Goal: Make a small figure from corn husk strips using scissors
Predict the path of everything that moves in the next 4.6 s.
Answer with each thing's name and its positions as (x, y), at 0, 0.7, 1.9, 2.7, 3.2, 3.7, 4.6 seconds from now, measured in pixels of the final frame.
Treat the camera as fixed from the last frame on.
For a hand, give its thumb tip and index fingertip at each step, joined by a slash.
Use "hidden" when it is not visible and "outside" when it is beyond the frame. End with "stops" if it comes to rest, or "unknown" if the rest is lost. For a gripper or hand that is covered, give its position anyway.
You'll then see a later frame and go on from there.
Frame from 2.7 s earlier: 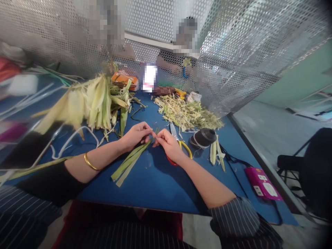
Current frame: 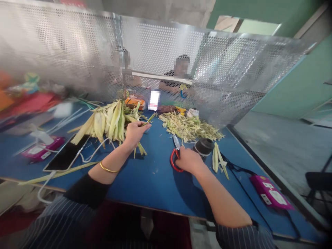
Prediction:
bunch of green corn husk strips: (142, 125) (142, 126) (146, 130) (146, 126) (150, 150) (152, 150) (162, 149)
scissors with red and yellow handles: (176, 151) (182, 143) (175, 151) (174, 150) (172, 161) stops
left hand: (151, 125)/(150, 125) (151, 125)/(150, 125) (153, 129)/(154, 128) (154, 127)/(153, 129) (163, 137)/(158, 139) (155, 134)/(159, 136) (154, 131)/(158, 133)
right hand: (180, 160)/(181, 153) (179, 146)/(181, 144) (185, 141)/(165, 151) (173, 147)/(166, 147) (169, 145)/(168, 142) (178, 127)/(180, 121) (159, 146)/(160, 148)

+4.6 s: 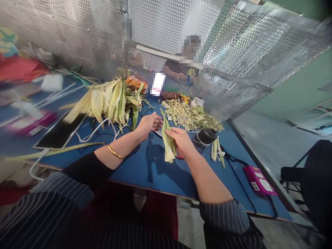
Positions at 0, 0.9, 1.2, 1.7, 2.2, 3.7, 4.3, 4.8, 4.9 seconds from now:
bunch of green corn husk strips: (167, 135) (162, 128) (163, 132) (167, 129) (160, 128) (159, 131) (160, 130) (158, 130) (154, 131)
left hand: (159, 116)/(163, 118) (172, 132)/(172, 139) (171, 143)/(175, 144) (168, 137)/(179, 134) (169, 141)/(172, 138) (163, 121)/(169, 124) (168, 124)/(171, 130) (165, 121)/(168, 126) (163, 119)/(166, 124)
right hand: (164, 131)/(165, 134) (171, 125)/(171, 127) (169, 129)/(169, 128) (177, 124)/(177, 121) (164, 132)/(163, 130) (161, 142)/(154, 141) (176, 125)/(179, 121) (173, 127)/(171, 128) (170, 129)/(169, 131)

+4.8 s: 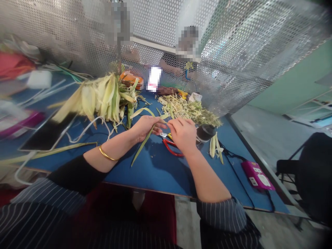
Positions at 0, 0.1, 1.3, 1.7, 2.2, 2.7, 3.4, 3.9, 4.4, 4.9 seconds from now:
bunch of green corn husk strips: (154, 127) (150, 129) (161, 133) (151, 125) (155, 130) (164, 127) (163, 127) (164, 134) stops
left hand: (161, 118)/(165, 123) (159, 115)/(163, 121) (168, 131)/(172, 135) (154, 117)/(161, 117) (164, 122)/(168, 124) (166, 119)/(170, 123) (167, 124)/(168, 129) (171, 132)/(171, 137) (173, 133)/(168, 134) (173, 128)/(168, 134)
right hand: (169, 125)/(168, 126) (167, 126)/(166, 128) (169, 125)/(169, 126) (158, 138)/(156, 138) (156, 137)/(151, 137) (168, 123)/(169, 126) (174, 124)/(169, 118) (171, 123)/(168, 126) stops

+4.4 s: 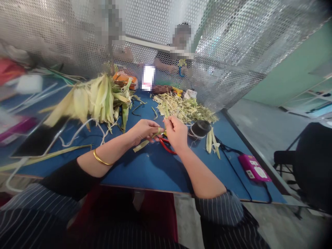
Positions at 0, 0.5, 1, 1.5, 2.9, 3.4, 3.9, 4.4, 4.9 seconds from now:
bunch of green corn husk strips: (158, 132) (158, 133) (161, 131) (162, 131) (160, 124) (160, 123) (162, 123) stops
left hand: (167, 131)/(162, 132) (167, 126)/(163, 132) (166, 127)/(165, 130) (167, 129)/(169, 125) (162, 122)/(162, 122) (161, 123)/(161, 122) (162, 125)/(160, 122) (163, 127)/(162, 123) (163, 128)/(162, 124)
right hand: (166, 120)/(163, 124) (165, 121)/(163, 126) (168, 119)/(164, 123) (171, 118)/(169, 120) (184, 119)/(177, 116) (196, 108)/(189, 111) (167, 125)/(170, 130) stops

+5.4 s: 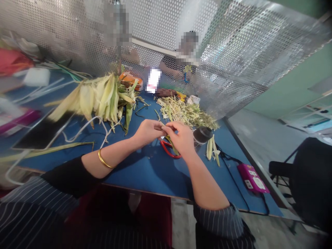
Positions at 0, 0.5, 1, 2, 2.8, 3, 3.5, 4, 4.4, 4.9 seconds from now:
bunch of green corn husk strips: (165, 132) (167, 136) (171, 140) (167, 132) (166, 127) (164, 123) (165, 122) (169, 132) (170, 131) (165, 125)
left hand: (167, 134)/(167, 132) (166, 138)/(170, 136) (171, 147)/(173, 147) (169, 132)/(170, 132) (168, 128)/(168, 127) (166, 123)/(167, 122) (166, 121)/(168, 122) (172, 135)/(171, 140) (173, 137)/(171, 141) (169, 128)/(167, 133)
right hand: (164, 127)/(166, 128) (168, 128)/(169, 131) (172, 125)/(173, 130) (180, 118)/(177, 131) (172, 121)/(168, 127) (167, 128)/(165, 126) (169, 125)/(167, 126) (169, 126)/(168, 129) (172, 124)/(173, 126) (178, 123)/(179, 121)

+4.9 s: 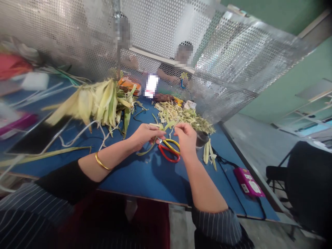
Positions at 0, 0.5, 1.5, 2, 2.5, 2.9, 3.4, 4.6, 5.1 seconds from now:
bunch of green corn husk strips: (163, 129) (157, 128) (154, 131) (154, 131) (157, 129) (161, 132) (164, 137) (159, 133) (152, 130)
left hand: (166, 133)/(165, 137) (163, 127)/(163, 129) (163, 128)/(161, 130) (161, 126)/(160, 130) (160, 124)/(161, 125) (165, 130)/(166, 133) (167, 139)/(166, 143) (166, 130)/(167, 135) (160, 126)/(160, 129)
right hand: (175, 128)/(176, 126) (170, 131)/(166, 132) (156, 139)/(155, 140) (153, 145)/(152, 148) (163, 132)/(163, 135) (168, 127)/(164, 130) (166, 129)/(168, 136) (178, 123)/(175, 124) (162, 136)/(166, 143)

